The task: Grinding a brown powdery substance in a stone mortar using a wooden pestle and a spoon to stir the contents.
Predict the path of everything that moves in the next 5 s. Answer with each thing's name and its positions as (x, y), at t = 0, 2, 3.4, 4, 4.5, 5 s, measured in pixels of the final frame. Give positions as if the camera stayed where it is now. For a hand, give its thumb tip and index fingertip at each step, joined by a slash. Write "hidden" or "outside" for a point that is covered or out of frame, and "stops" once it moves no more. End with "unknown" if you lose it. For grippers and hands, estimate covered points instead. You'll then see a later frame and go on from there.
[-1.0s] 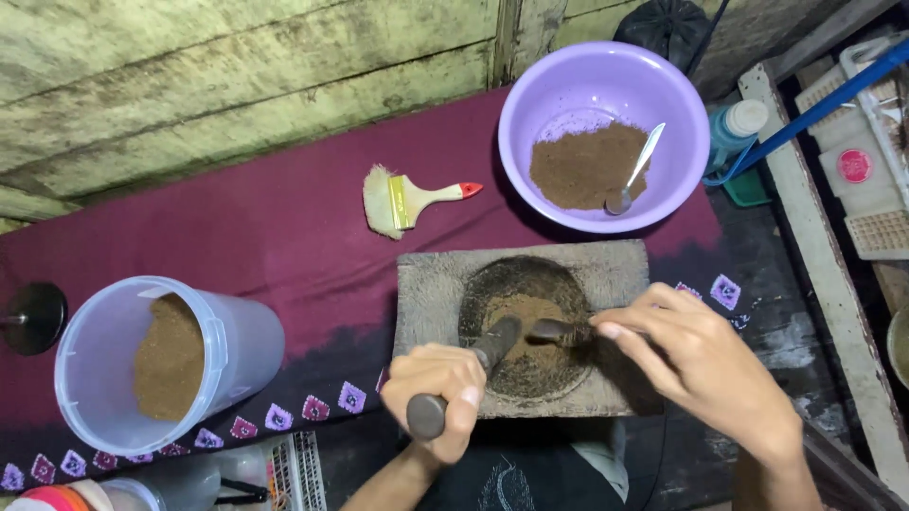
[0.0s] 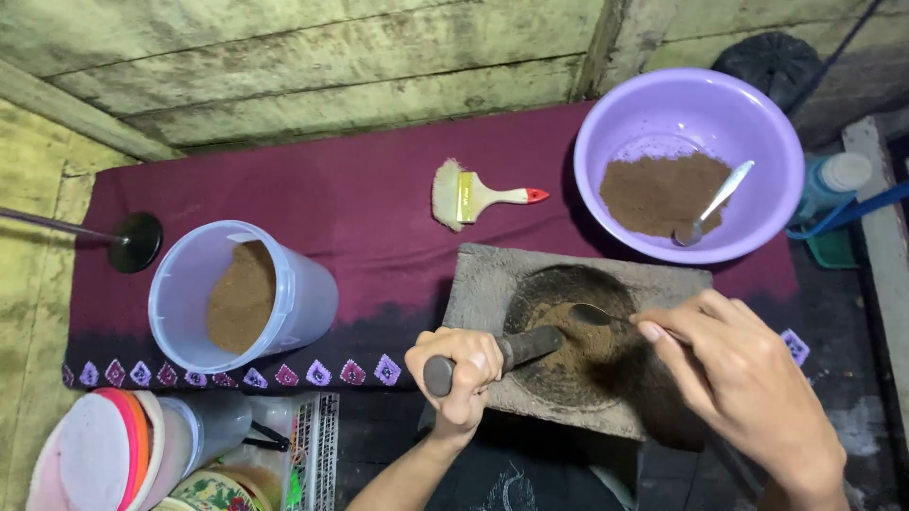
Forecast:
translucent plastic bucket of brown powder: (236, 295) (236, 295) (274, 304) (200, 301) (214, 308) (217, 310)
left hand: (484, 353)/(473, 390) (382, 499)/(410, 432) (234, 357)/(206, 342) (126, 365)/(130, 316) (103, 363)/(138, 300) (157, 353)/(175, 315)
right hand: (648, 339)/(646, 326) (203, 476)/(224, 374) (323, 302)/(341, 257) (295, 277)/(308, 235) (309, 272)/(323, 237) (304, 280)/(313, 244)

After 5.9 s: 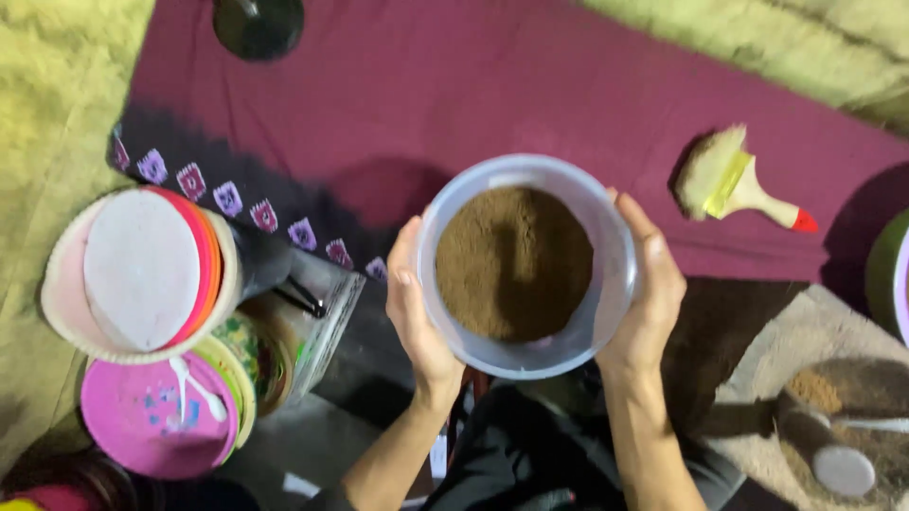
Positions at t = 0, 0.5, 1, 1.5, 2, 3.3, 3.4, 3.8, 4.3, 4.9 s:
translucent plastic bucket of brown powder: (524, 265) (525, 277) (514, 277) (510, 273) (520, 270) (516, 282) stops
left hand: (399, 289)/(409, 236) (417, 275)/(414, 233) (410, 284)/(404, 242) (375, 312)/(395, 230) (379, 310)/(411, 231) (385, 322)/(417, 267) (393, 315)/(421, 268) (397, 316)/(424, 272) (400, 318)/(423, 280) (402, 313)/(428, 284)
right hand: (648, 249)/(624, 210) (632, 254)/(624, 213) (629, 255)/(616, 216) (670, 274)/(616, 203) (659, 269)/(624, 206) (643, 264)/(628, 220) (635, 263)/(620, 224) (644, 258)/(628, 217) (640, 266)/(625, 227) (634, 266)/(619, 227)

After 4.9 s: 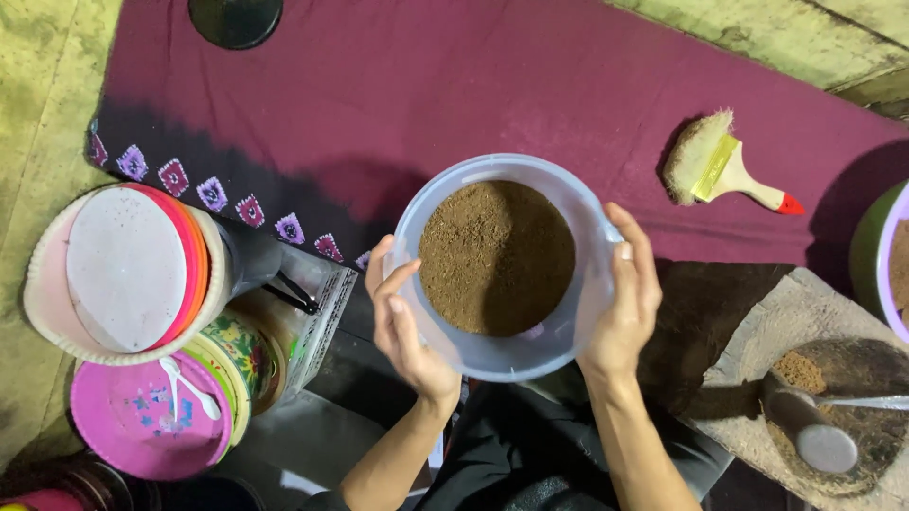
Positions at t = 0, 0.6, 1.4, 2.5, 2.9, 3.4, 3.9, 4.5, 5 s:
dark wooden pestle: (802, 423) (802, 423) (845, 435) (899, 485) (868, 463) (863, 468) (883, 480) outside outside
metal stirring spoon: (866, 402) (866, 402) (866, 402) (855, 428) (821, 402) (816, 430) (855, 489) (832, 439) (830, 436)
left hand: (391, 297)/(417, 267) (442, 412)/(456, 359) outside/(884, 417) outside outside outside outside outside outside
right hand: (623, 246)/(608, 208) (671, 351)/(713, 287) outside outside outside outside outside outside outside

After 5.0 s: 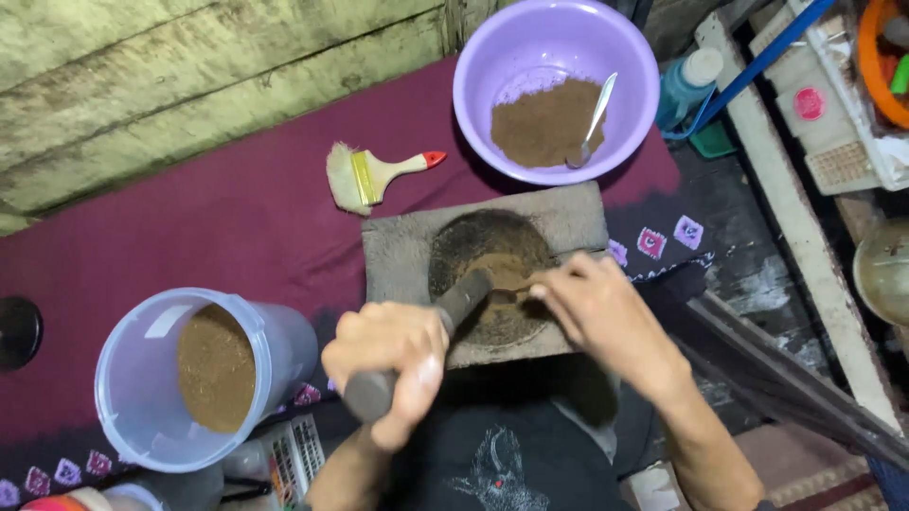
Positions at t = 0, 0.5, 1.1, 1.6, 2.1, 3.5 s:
dark wooden pestle: (430, 331) (433, 345) (461, 352) (455, 328) (462, 337) (437, 316)
metal stirring spoon: (523, 292) (512, 291) (543, 283) (550, 341) (550, 267) (532, 336)
left hand: (449, 356)/(414, 392) (440, 367)/(410, 401) (469, 358)/(446, 395) (458, 325)/(459, 355) (464, 328)/(462, 363) (418, 309)/(415, 347)
right hand: (544, 314)/(533, 300) (549, 321)/(522, 305) (571, 290)/(553, 270) (584, 354)/(560, 326) (583, 253)/(570, 249) (560, 355)/(542, 335)

